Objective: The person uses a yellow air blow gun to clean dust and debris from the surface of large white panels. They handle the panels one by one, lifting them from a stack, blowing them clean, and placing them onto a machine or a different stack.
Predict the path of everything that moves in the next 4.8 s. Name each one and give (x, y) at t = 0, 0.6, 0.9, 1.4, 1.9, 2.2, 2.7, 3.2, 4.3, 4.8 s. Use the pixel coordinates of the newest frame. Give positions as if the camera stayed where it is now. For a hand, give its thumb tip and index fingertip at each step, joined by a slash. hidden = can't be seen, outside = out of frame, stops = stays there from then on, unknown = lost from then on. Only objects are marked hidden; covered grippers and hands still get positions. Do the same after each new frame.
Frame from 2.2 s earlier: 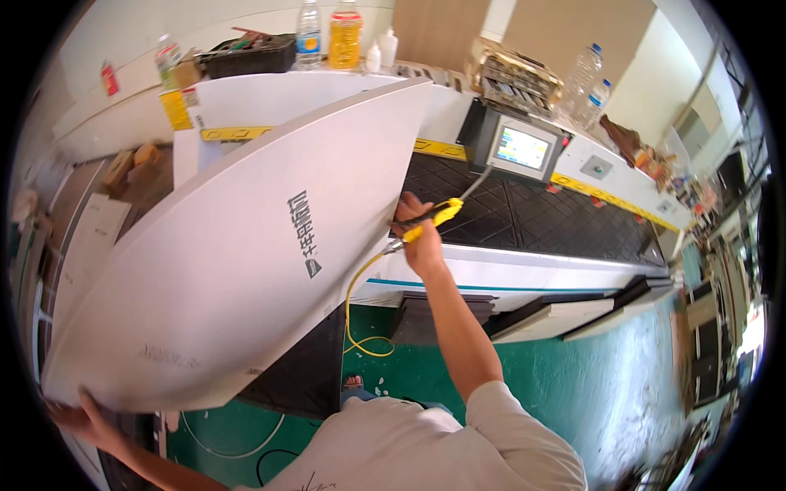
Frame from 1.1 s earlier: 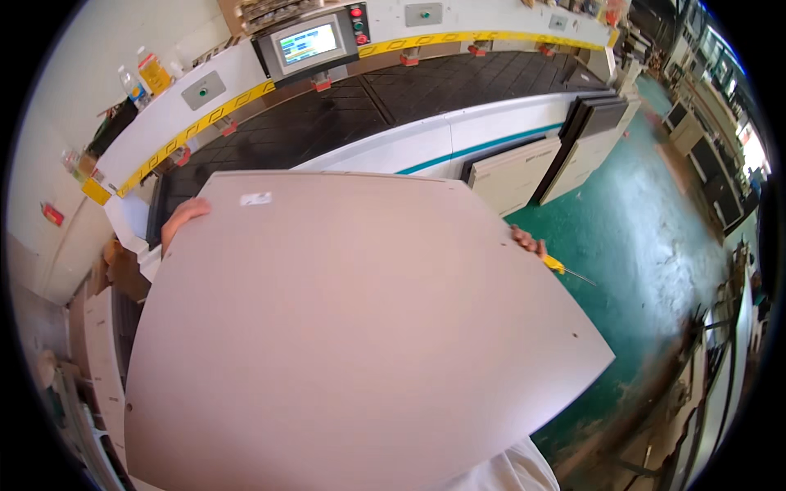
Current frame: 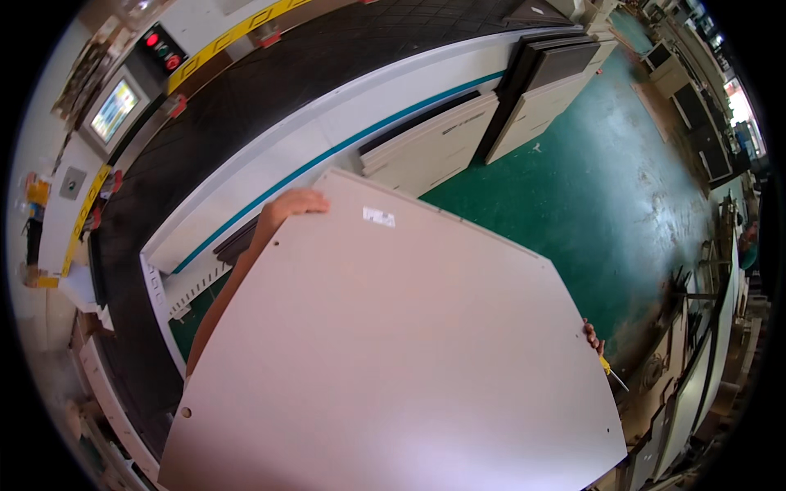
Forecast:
yellow air blow gun: (605, 365) hidden hidden hidden hidden hidden hidden (584, 223) (552, 228) (569, 274)
large white panel: (399, 350) (531, 287) (609, 239) (628, 274) (614, 282) (618, 277) (605, 239) (538, 153) (447, 163) (442, 145)
left hand: (323, 229)/(322, 207) (422, 185)/(424, 172) (498, 188)/(501, 179) (678, 296)/(677, 274) (693, 271)/(685, 256) (694, 254)/(684, 232) (638, 249)/(632, 234) (519, 198)/(517, 197) (400, 209)/(399, 208) (429, 183)/(427, 180)
right hand: (584, 353)/(582, 346) (598, 288)/(595, 277) (596, 235)/(589, 223) (598, 279)/(590, 271) (601, 303)/(591, 298) (596, 293)/(586, 289) (568, 257)/(559, 255) (569, 226)/(567, 227) (552, 238)/(553, 240) (560, 286)/(559, 286)

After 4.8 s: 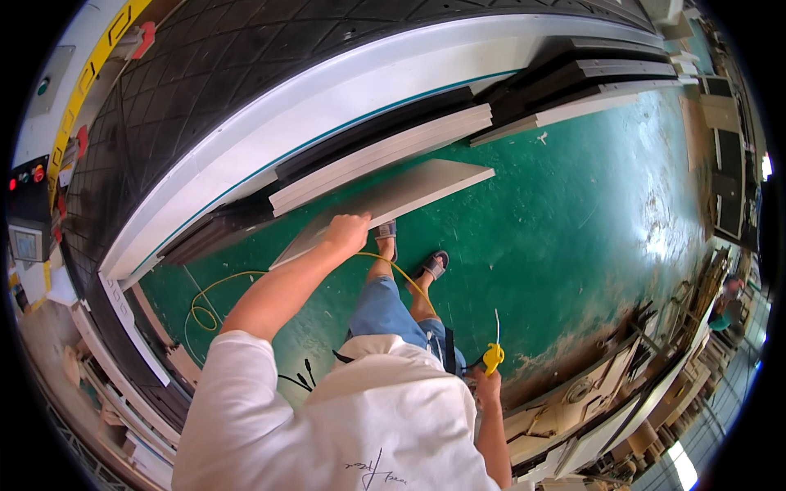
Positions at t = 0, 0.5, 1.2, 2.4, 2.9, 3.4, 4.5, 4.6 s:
yellow air blow gun: (493, 358) (492, 371) (495, 346) (264, 402) (277, 400) (290, 397) stops
large white panel: (381, 203) (398, 174) (387, 171) (364, 243) (374, 177) (395, 185) (395, 211) (392, 209)
left hand: (363, 228)/(364, 221) (389, 199)/(388, 190) (373, 197)/(376, 189) (272, 388)/(270, 378) (331, 420)/(333, 423) (309, 396)/(310, 392) (312, 392)/(311, 386) (313, 391)/(312, 385)
right hand: (476, 369)/(478, 364) (472, 378)/(474, 372) (479, 353)/(481, 355) (331, 305)/(332, 298) (384, 155)/(398, 158) (391, 184)/(407, 185) (421, 230)/(420, 230) (419, 225)/(418, 225)

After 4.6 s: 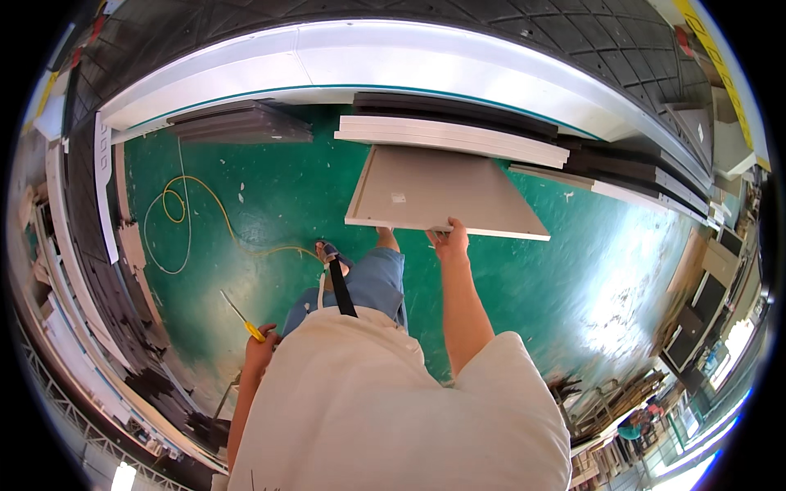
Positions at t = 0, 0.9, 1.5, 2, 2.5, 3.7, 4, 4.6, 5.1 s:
yellow air blow gun: (253, 331) (175, 339) (149, 341) (113, 331) (76, 297) (108, 330) (108, 322) (109, 309) (116, 310)
large white panel: (440, 193) (444, 128) stops
white rectangular panel with logo: hidden hidden (106, 346) (106, 346) (106, 346) (104, 342) (105, 336) (118, 316) (115, 322)
left hand: (275, 334)/(275, 327) (172, 338)/(184, 328) (140, 346)/(151, 336) (181, 372)/(182, 369) (167, 342)/(168, 341) (125, 356)/(126, 359) (123, 350)/(125, 355) (124, 338)/(128, 333) (119, 345)/(120, 339)
right hand: (451, 218)/(446, 218) (211, 240)/(218, 219) (150, 340)/(158, 332) (111, 330)/(117, 331) (76, 297)/(81, 298) (109, 331)/(109, 329) (109, 325)/(109, 322) (113, 312)/(114, 312) (115, 312)/(121, 312)

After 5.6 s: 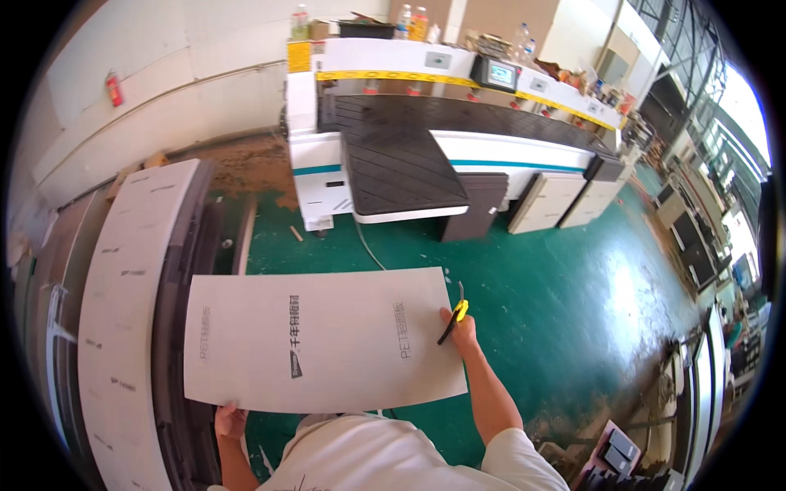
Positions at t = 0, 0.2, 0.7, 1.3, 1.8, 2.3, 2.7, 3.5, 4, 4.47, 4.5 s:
yellow air blow gun: (459, 312) (477, 282) (483, 224) (518, 193) (521, 220) (506, 215) (444, 195) (402, 165) (440, 194) (500, 187) (498, 191)
white rectangular panel with logo: (319, 341) (353, 296) (390, 241) (386, 218) (403, 197) (403, 197) (397, 202) (394, 198) (399, 205) stops
left hand: (234, 402)/(231, 385) (256, 352)/(257, 335) (308, 271)/(314, 270) (342, 232)/(323, 244) (467, 202)/(459, 191) (439, 197)/(428, 188) (335, 208)/(318, 206) (328, 172)/(313, 167) (382, 168)/(377, 158) (445, 167)/(437, 155) (449, 167)/(442, 155)
right hand: (442, 309)/(449, 323) (464, 277)/(464, 286) (484, 224)/(485, 236) (520, 197)/(513, 200) (528, 221)/(522, 226) (513, 214)/(511, 219) (452, 198)/(451, 203) (401, 174)/(402, 180) (446, 194)/(446, 197) (500, 190)/(498, 195) (500, 193)/(498, 198)

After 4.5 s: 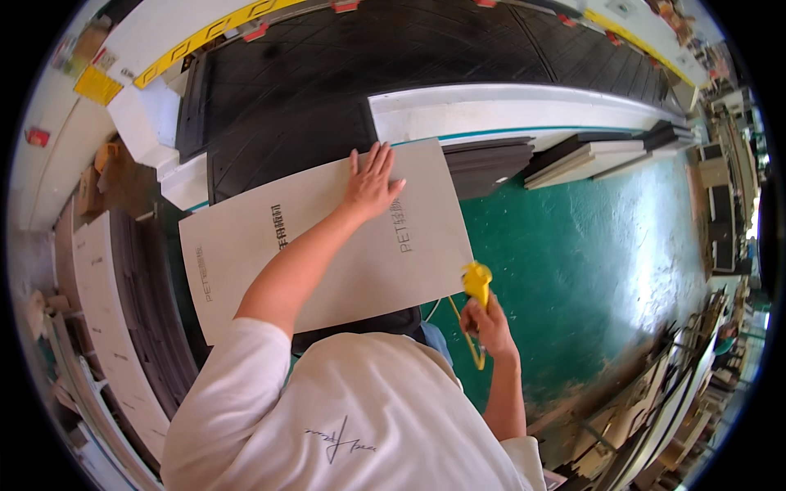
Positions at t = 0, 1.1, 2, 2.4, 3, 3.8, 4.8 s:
yellow air blow gun: (476, 282) (391, 350) (234, 327) (249, 297) (334, 277) (432, 243) (359, 308)
white rectangular panel with logo: (322, 239) (312, 244) (247, 178) (263, 155) (264, 151) (282, 139) (264, 151)
left hand: (400, 178)/(388, 147) (233, 342)/(217, 320) (140, 246)/(141, 223) (160, 165)/(165, 166) (158, 166)/(148, 178) (157, 168)/(144, 168) (169, 178)/(153, 169)
right hand: (477, 296)/(472, 297) (397, 369)/(397, 362) (254, 348)/(241, 320) (266, 308)/(258, 281) (345, 291)/(353, 270) (445, 260)/(443, 255) (369, 320)/(372, 314)

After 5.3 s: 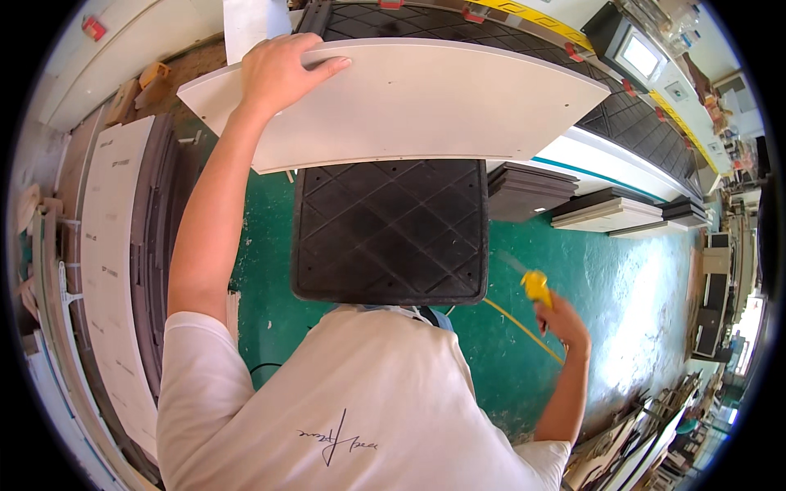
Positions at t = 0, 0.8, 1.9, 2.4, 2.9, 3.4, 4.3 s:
yellow air blow gun: (537, 288) (507, 273) (413, 312) (323, 206) (239, 254) (252, 284) (227, 241)
white rectangular panel with logo: (399, 102) (395, 99) (391, 217) (402, 220) (402, 220) (402, 220) (415, 226)
small metal scraper blade: hidden hidden hidden hidden hidden outside (537, 163)
left hand: (344, 63)/(312, 51) (258, 89)/(245, 67) (245, 269)/(263, 241) (284, 288)/(291, 259) (251, 263)/(246, 259) (272, 279)/(259, 286) (244, 227)/(252, 234)
right hand: (530, 308)/(529, 306) (500, 296)/(502, 291) (417, 328)/(410, 318) (320, 230)/(318, 223) (484, 86)/(485, 88) outside (537, 163)/(540, 159)

